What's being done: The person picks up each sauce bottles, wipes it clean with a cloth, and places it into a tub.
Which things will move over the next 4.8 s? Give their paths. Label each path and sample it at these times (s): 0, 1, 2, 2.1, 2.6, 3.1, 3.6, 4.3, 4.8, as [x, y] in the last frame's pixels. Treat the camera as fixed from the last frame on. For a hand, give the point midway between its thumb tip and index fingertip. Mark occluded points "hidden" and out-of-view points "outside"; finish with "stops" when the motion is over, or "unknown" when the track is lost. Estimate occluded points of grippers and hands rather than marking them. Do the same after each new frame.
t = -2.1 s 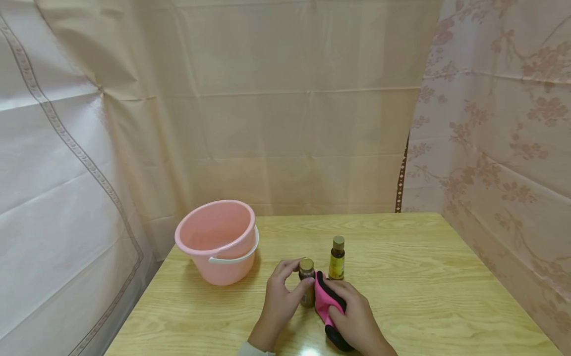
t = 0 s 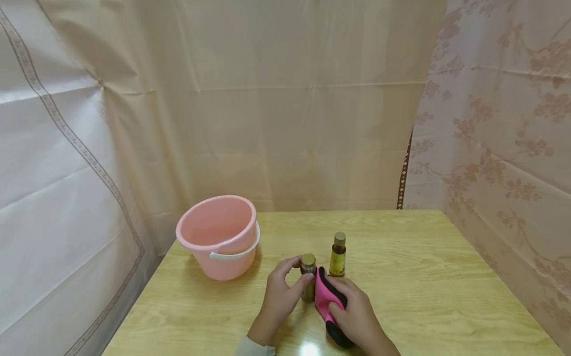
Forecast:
pink cloth with black trim: [329, 303] [329, 298] [329, 298] [329, 299] [329, 302] [329, 302] [330, 298] [330, 290] [329, 290]

